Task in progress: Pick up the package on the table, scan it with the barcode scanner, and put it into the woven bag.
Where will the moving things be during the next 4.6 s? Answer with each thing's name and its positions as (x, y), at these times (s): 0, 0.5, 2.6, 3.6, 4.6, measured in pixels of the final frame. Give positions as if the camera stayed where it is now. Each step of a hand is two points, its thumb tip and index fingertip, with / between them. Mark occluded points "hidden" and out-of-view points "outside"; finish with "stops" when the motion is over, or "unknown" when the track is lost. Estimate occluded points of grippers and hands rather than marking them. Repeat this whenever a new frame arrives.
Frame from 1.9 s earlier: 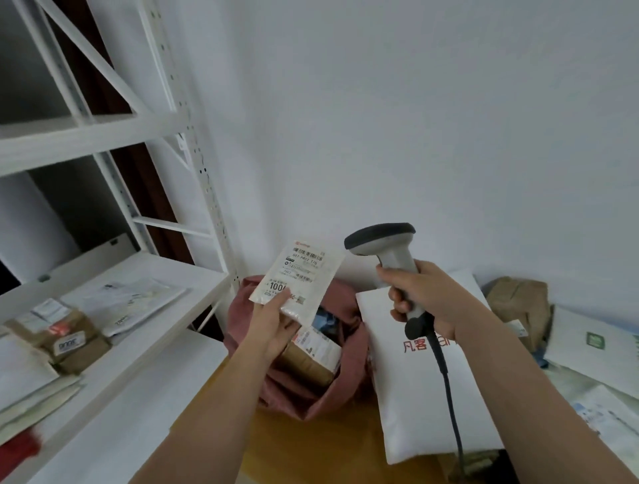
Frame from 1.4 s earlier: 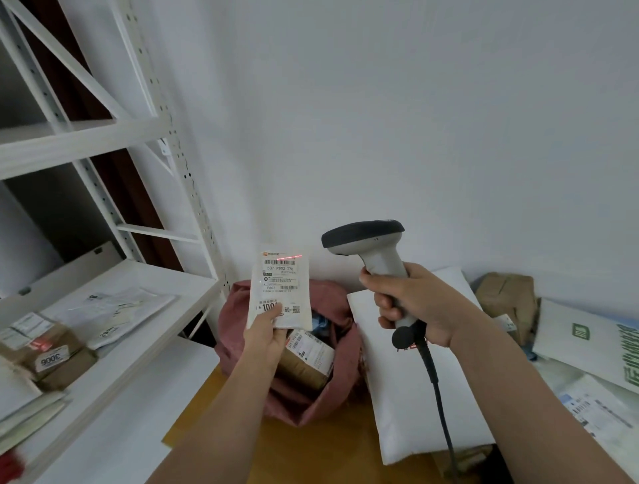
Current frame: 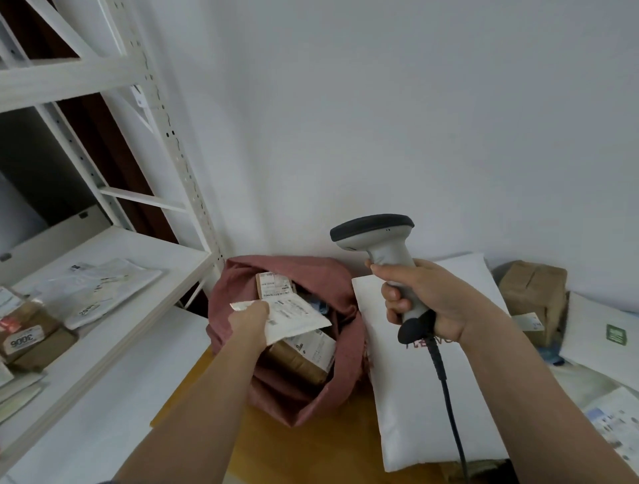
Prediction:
handheld barcode scanner: (386, 250) (378, 237) outside (547, 227) outside
small white labelled packet: (284, 316) (296, 286) (302, 290) stops
large white padded mailer: (429, 364) (429, 364) (444, 245) (430, 245) (433, 238)
left hand: (267, 310)/(253, 311) (294, 286)/(272, 278) (370, 240)/(365, 242) (445, 198)/(442, 199) (409, 234)/(407, 234)
right hand: (367, 267)/(369, 263) (360, 249)/(364, 252) (623, 276)/outside (496, 267)/(539, 257) (571, 262)/(594, 267)

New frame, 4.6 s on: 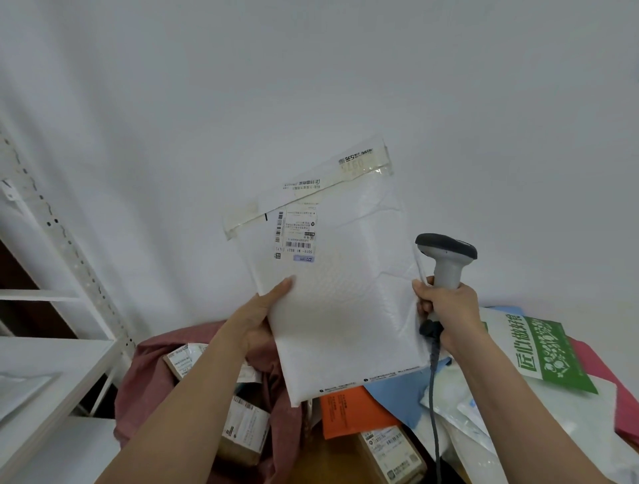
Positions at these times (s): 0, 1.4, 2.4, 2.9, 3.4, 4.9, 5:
handheld barcode scanner: (447, 264) (396, 259) (412, 269) (425, 267) (397, 349) hidden hidden
large white padded mailer: (329, 279) (304, 289) (301, 351) (305, 347) (279, 329) (228, 290) (225, 294)
red woven bag: (205, 399) (205, 399) (205, 399) (205, 399) (205, 399) (183, 413) (178, 414)
left hand: (296, 283)/(300, 282) (289, 290)/(276, 290) (288, 309)/(284, 299) (295, 307)/(288, 298) (252, 306)/(243, 308) (153, 377)/(114, 398) (166, 375)/(119, 402)
right hand: (412, 282)/(426, 283) (374, 287)/(372, 282) (404, 305)/(401, 296) (416, 298)/(416, 293) (407, 379)/(398, 352) (272, 291)/(265, 292) (267, 297)/(261, 301)

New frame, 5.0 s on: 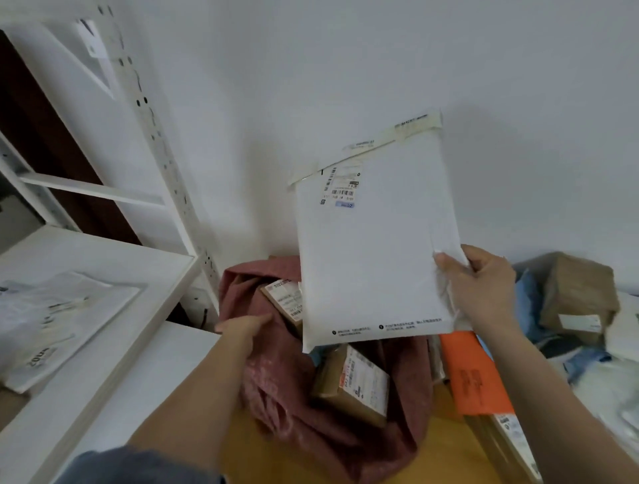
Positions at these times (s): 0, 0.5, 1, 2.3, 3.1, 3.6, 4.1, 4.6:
large white padded mailer: (377, 239) (334, 232) (325, 269) (347, 261) (345, 264) (342, 261) (390, 258) (390, 258)
red woven bag: (321, 374) (307, 377) (315, 366) (335, 352) (333, 361) (328, 350) (329, 354) (363, 332)
left hand: (271, 312)/(218, 329) (261, 280)/(266, 276) (279, 266)/(281, 257) (275, 312)/(264, 305) (281, 332)/(286, 315) (265, 284)/(275, 280) (301, 283)/(272, 276) (272, 240)/(271, 251)
right hand: (438, 254)/(437, 259) (391, 252)/(390, 264) (317, 339)/(320, 320) (372, 274)/(374, 255) (368, 256)/(382, 238) (367, 255)/(378, 235) (378, 315)/(392, 299) (425, 234)/(407, 237)

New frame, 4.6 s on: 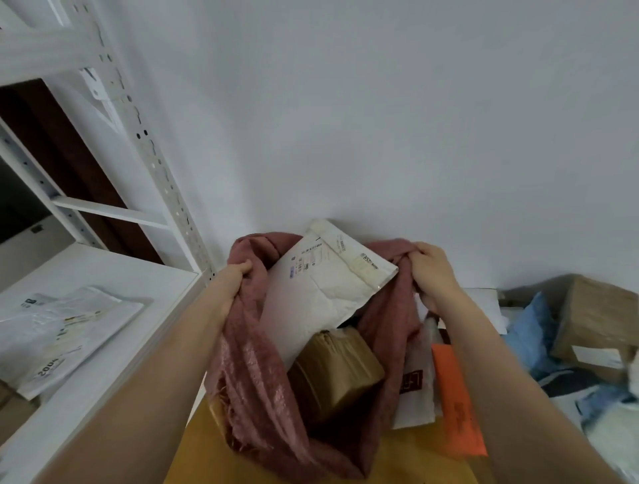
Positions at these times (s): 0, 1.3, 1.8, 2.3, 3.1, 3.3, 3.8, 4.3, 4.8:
red woven bag: (310, 364) (314, 349) (308, 355) (311, 355) (330, 361) (331, 352) (344, 344) (339, 282) (348, 349)
left hand: (255, 261)/(257, 272) (189, 256)/(198, 255) (194, 255)/(184, 252) (208, 256)/(208, 265) (245, 281)/(244, 279) (257, 263)/(224, 239) (288, 263)/(283, 253) (226, 173)/(237, 182) (290, 262)/(263, 248)
right hand: (410, 256)/(391, 259) (458, 227)/(437, 205) (408, 319)/(416, 327) (427, 273)/(417, 278) (439, 278)/(447, 265) (440, 276)/(445, 267) (413, 274)/(420, 281) (438, 150)/(430, 169) (449, 303)/(491, 300)

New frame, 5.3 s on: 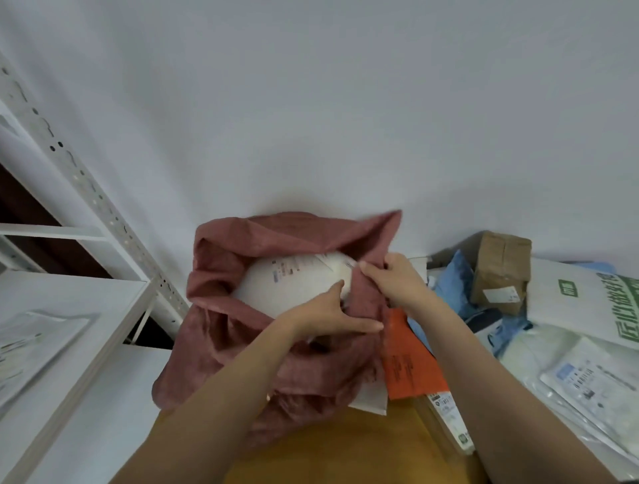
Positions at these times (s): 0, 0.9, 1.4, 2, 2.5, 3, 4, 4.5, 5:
handheld barcode scanner: (486, 329) (486, 329) (486, 329) (488, 343) (493, 341) (527, 281) (573, 258) (586, 250) (553, 258)
red woven bag: (280, 329) (258, 333) (270, 335) (304, 333) (304, 333) (304, 333) (290, 343) (280, 340) (280, 340)
orange mailer: (409, 359) (409, 359) (409, 359) (409, 359) (423, 349) (446, 314) (491, 298) (482, 291) (381, 260)
left hand: (380, 325)/(348, 286) (299, 318)/(275, 293) (376, 309)/(363, 288) (407, 358)/(382, 349) (420, 346)/(406, 347) (441, 299)/(429, 296) (394, 361)/(374, 376) (429, 299)/(426, 295) (366, 284)/(357, 277)
right hand: (360, 263)/(368, 276) (403, 342)/(413, 340) (512, 381)/(508, 381) (493, 363)/(499, 364) (484, 365)/(492, 357) (516, 308)/(517, 305) (526, 280)/(532, 270) (543, 262)/(530, 265) (537, 275)/(539, 288)

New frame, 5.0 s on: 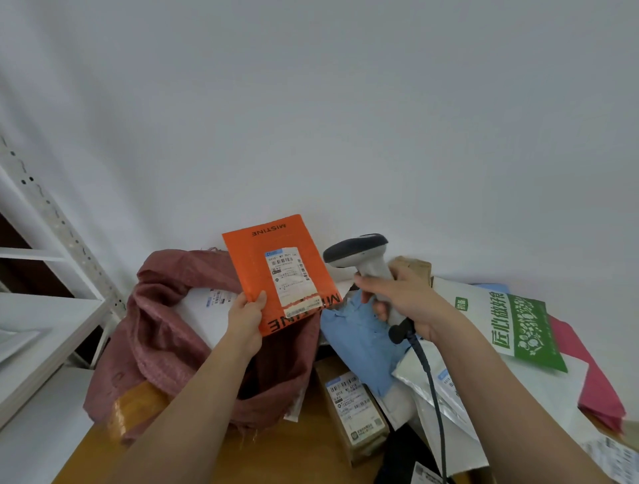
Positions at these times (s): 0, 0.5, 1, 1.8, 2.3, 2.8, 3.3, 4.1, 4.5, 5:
handheld barcode scanner: (368, 263) (370, 257) (376, 253) (326, 247) (305, 256) (318, 266) (323, 276) (329, 278) (354, 288) (399, 314)
orange mailer: (282, 273) (280, 276) (274, 282) (243, 293) (210, 337) (187, 316) (239, 317) (225, 302) (233, 304) (233, 304)
left hand: (266, 293)/(264, 288) (264, 294)/(263, 289) (260, 299)/(259, 292) (228, 308)/(228, 304) (177, 350)/(168, 358) (194, 341)/(163, 353) (232, 326)/(236, 330) (228, 320)/(219, 319) (305, 323)/(308, 317) (368, 398)/(326, 392)
right hand: (353, 276)/(360, 286) (351, 278)/(364, 285) (357, 274)/(373, 281) (313, 270)/(327, 274) (293, 273)/(296, 275) (309, 278)/(313, 283) (314, 286)/(317, 291) (320, 288)/(321, 294) (346, 299)/(348, 305) (386, 325)/(389, 330)

